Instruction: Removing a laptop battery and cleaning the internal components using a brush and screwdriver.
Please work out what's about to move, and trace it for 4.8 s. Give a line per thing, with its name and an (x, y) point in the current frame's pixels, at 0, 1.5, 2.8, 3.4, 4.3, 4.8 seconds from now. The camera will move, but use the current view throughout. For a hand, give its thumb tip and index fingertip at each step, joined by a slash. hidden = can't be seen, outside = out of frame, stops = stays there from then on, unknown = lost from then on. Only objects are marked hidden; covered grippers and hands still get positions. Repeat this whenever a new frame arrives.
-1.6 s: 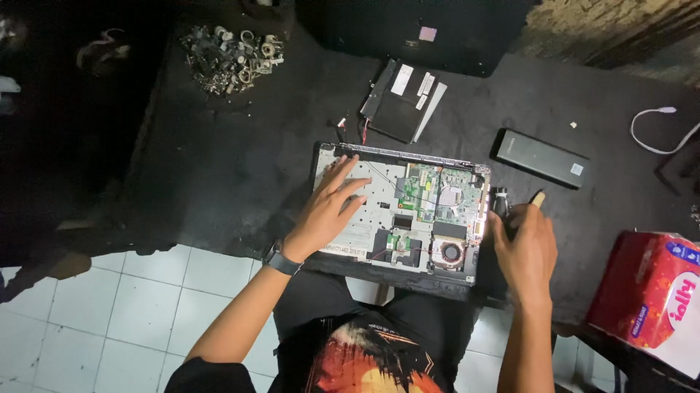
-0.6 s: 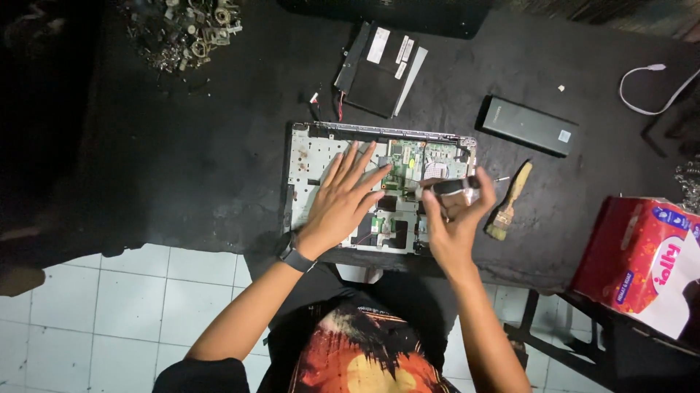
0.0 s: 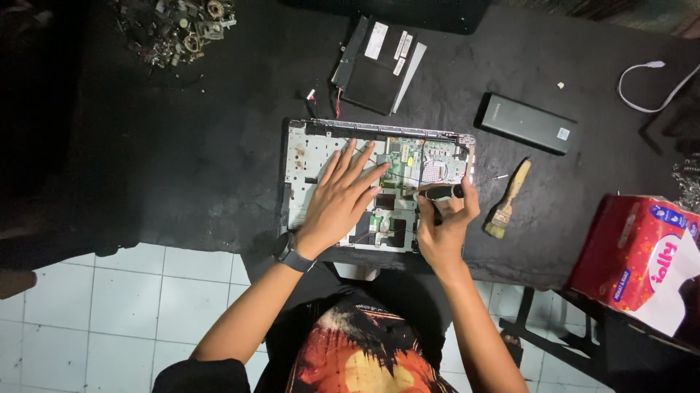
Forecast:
black and silver screwdriver: (437, 192) (455, 185) (397, 181) (394, 182) (431, 94) (472, 221)
left hand: (379, 189)/(391, 165) (382, 190)/(387, 166) (382, 195)/(387, 174) (382, 195)/(384, 177) (382, 191)/(381, 164) (320, 252)/(319, 213)
right hand: (428, 199)/(465, 182) (424, 206)/(431, 201) (449, 207)/(416, 202) (449, 209)/(413, 203) (456, 126)/(441, 121) (424, 256)/(454, 214)

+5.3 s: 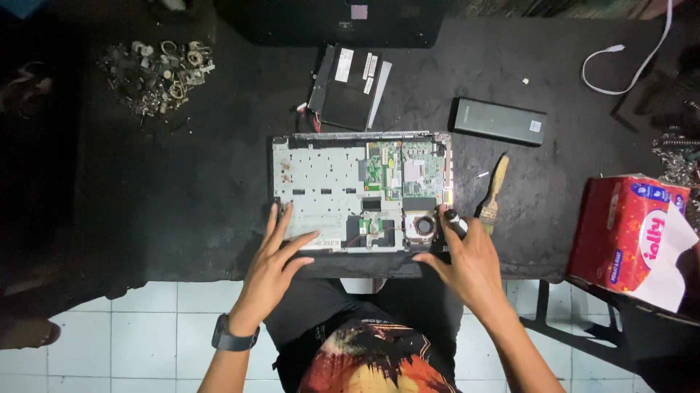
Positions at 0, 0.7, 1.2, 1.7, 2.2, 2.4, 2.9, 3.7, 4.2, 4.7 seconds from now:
black and silver screwdriver: (456, 224) (441, 132) (450, 127) (443, 130) (424, 136) (423, 136) (425, 132) (426, 132) (423, 131) (430, 131)
left hand: (308, 259)/(319, 234) (386, 181)/(383, 148) (382, 185)/(379, 153) (374, 183)/(368, 150) stops
right hand: (416, 260)/(441, 208) (418, 153)/(417, 136) (426, 135)/(480, 110) (425, 141)/(467, 120) (411, 147)/(441, 122) (411, 146)/(439, 123) (412, 143)/(438, 119) (413, 145)/(442, 120) (407, 142)/(437, 116) (413, 146)/(443, 120)

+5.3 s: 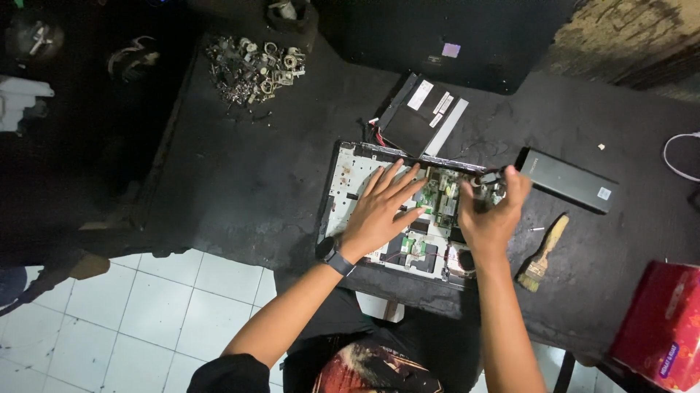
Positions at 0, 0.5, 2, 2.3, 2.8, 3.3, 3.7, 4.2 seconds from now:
black and silver screwdriver: (490, 177) (490, 176) (491, 178) (503, 176) (513, 176) (611, 181) (597, 188) (583, 199)
right hand: (467, 180)/(511, 164) (469, 181)/(512, 165) (473, 188)/(512, 170) (483, 182)/(530, 167) (487, 181)/(545, 171) (596, 173)/(620, 180) (586, 182)/(649, 182) (574, 205)/(581, 185)

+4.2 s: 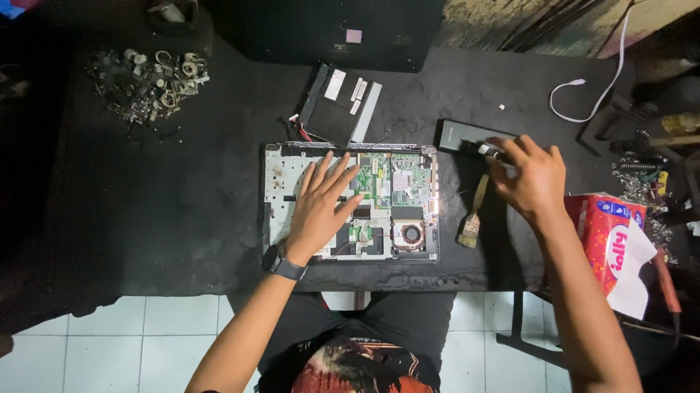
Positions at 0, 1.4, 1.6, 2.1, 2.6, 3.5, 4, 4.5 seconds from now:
black and silver screwdriver: (495, 156) (507, 151) (459, 158) (448, 181) (444, 182) (430, 195) stops
right hand: (490, 163)/(491, 144) (487, 144)/(477, 139) (441, 167)/(485, 136) (436, 186)/(476, 166) (432, 189)/(468, 170) (414, 192)/(452, 180) (417, 195)/(444, 186) (420, 196)/(451, 186)

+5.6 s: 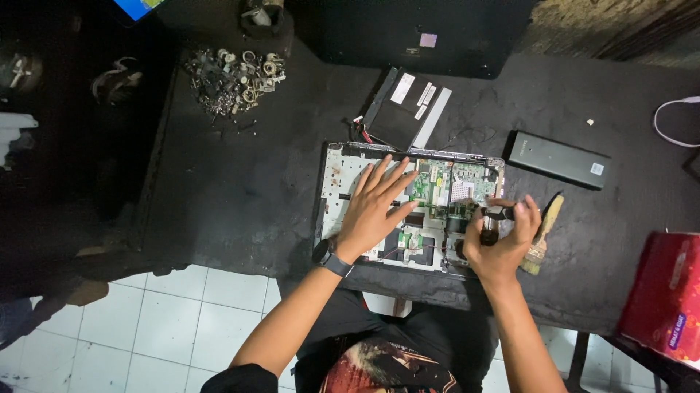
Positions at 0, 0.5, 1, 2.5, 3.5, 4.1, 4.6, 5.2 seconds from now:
black and silver screwdriver: (497, 213) (509, 209) (532, 215) (604, 151) (596, 148) (581, 164) (591, 165) (622, 176)
right hand: (480, 209)/(517, 206) (494, 211)/(541, 201) (505, 201)/(592, 212) (565, 145)/(595, 146) (571, 146)/(597, 137) (552, 152)/(575, 153) (562, 152)/(580, 152) (594, 187)/(617, 190)

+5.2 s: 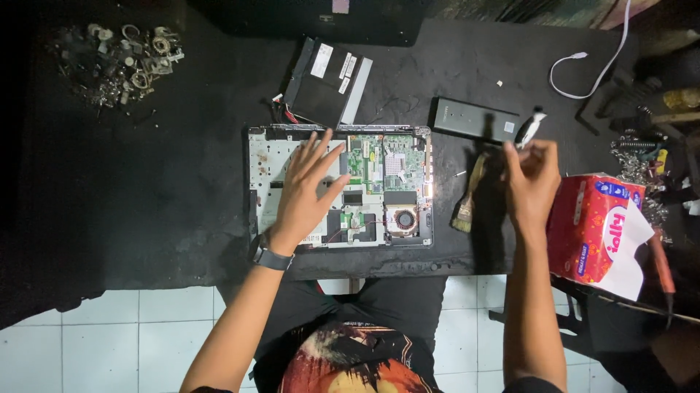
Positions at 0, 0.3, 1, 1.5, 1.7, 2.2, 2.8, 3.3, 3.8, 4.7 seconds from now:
black and silver screwdriver: (528, 131) (505, 174) (492, 178) stops
wooden-handled brush: (469, 196) (469, 196) (477, 194) (494, 214) (427, 236) (407, 237) (409, 246) (402, 227) (381, 235) (392, 230)
small silver heatsink plate: (395, 164) (395, 164) (400, 162) (368, 189) (341, 214) (347, 228) (352, 227) (351, 213) (335, 225) (353, 226)
left hand: (349, 176)/(345, 147) (344, 168)/(345, 150) (396, 174)/(401, 154) (377, 199)/(373, 189) (326, 221)/(327, 211) (331, 240)/(332, 224) (339, 240)/(342, 221) (339, 226)/(341, 208) (353, 232)/(338, 222) (362, 233)/(362, 223)
right hand: (507, 144)/(526, 145) (489, 187)/(517, 180) (467, 190)/(485, 198) (504, 211)/(489, 206) (424, 236)/(422, 227) (397, 230)/(404, 221) (394, 237)/(394, 237) (394, 223)/(394, 222) (370, 235)/(376, 231) (383, 225)/(384, 223)

